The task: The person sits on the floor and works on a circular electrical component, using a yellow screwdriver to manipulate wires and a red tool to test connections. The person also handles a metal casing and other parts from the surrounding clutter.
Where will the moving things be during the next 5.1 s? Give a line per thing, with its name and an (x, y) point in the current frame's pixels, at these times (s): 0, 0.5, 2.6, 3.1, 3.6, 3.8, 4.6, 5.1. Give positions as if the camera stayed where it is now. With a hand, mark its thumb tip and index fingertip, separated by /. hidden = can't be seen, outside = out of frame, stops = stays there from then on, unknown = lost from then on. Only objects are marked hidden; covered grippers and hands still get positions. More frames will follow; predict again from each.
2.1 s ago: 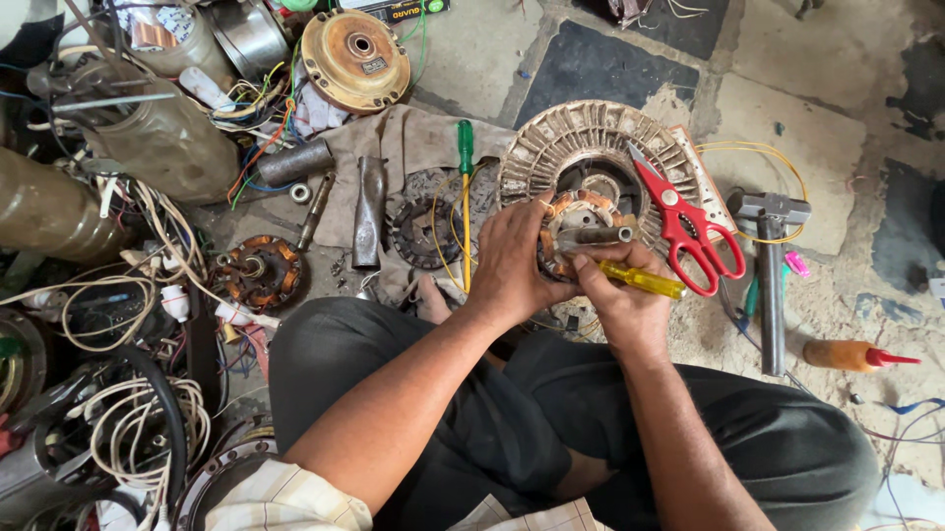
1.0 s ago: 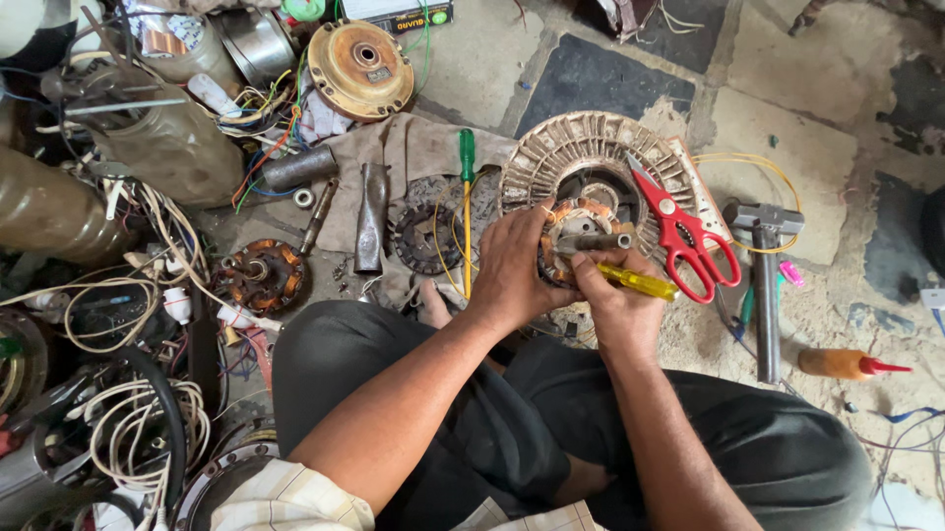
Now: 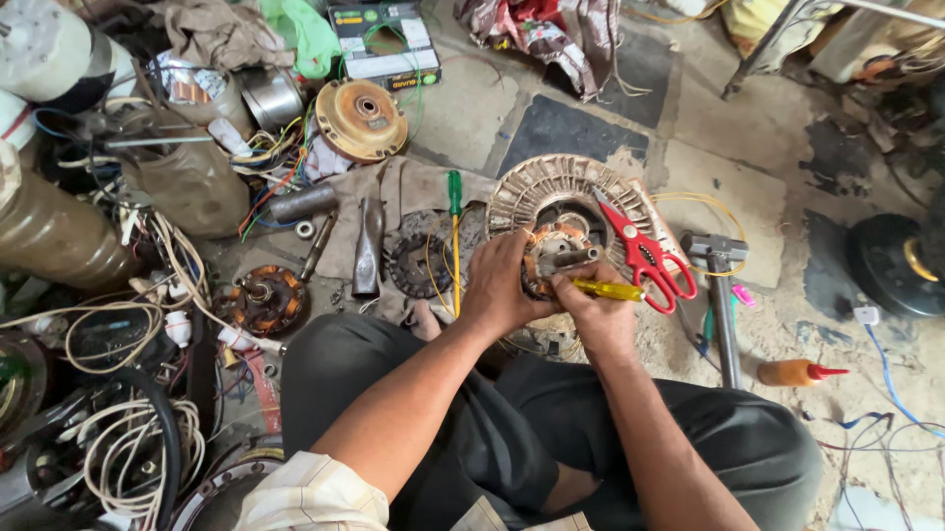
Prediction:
yellow-handled screwdriver: (600, 289) (614, 383) hidden (552, 404) (551, 395) (550, 394) (531, 416) (518, 426)
copper-wound stator with shaft and yellow leads: (561, 260) (560, 264) (553, 270) (566, 279) (558, 266) stops
round maroon metal motor cover: (233, 501) (233, 501) (233, 501) (233, 501) (233, 501) (255, 528) (260, 511) (185, 369)
left hand: (562, 309)/(526, 224) (564, 313)/(528, 227) (555, 327)/(520, 243) (539, 331)/(501, 251) (259, 410)/(257, 392) (210, 488)/(201, 463) (228, 487)/(238, 458) (139, 407)/(88, 387)
right hand: (558, 278)/(564, 278) (591, 407)/(607, 427) unknown

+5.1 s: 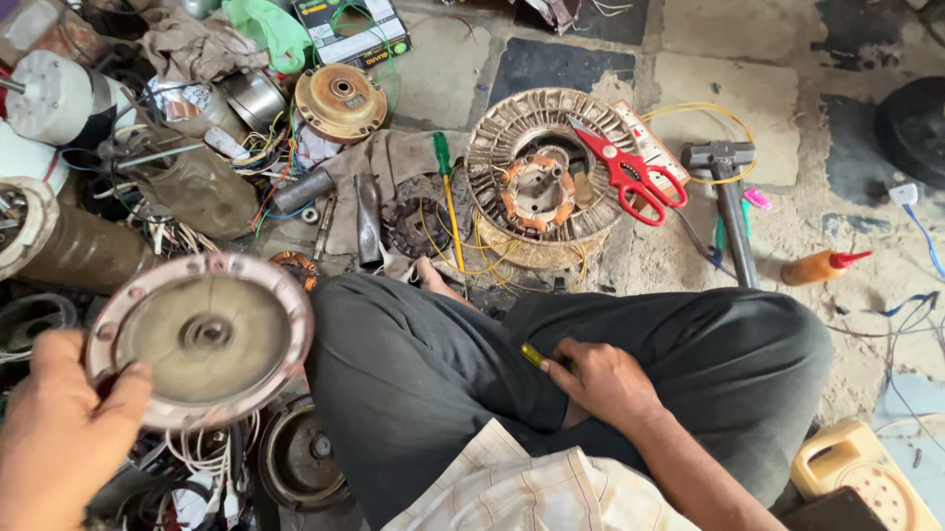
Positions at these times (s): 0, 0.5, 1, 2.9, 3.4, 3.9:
round maroon metal motor cover: (202, 339) (442, 244) (495, 224) (617, 253) (652, 253) (666, 46)
short steel pipe: (303, 190) (303, 190) (303, 190) (303, 190) (346, 151) (398, 104)
left hand: (155, 371)/(111, 359) (415, 293)/(385, 252) (483, 278)/(451, 225) (424, 195)/(414, 177) (315, 178)/(311, 170) (400, 121)/(377, 92)
right hand: (545, 366)/(560, 361) (582, 301)/(591, 263) (517, 261)/(502, 225) (662, 236)/(646, 237) (706, 205)/(664, 214) (699, 15)/(615, 52)

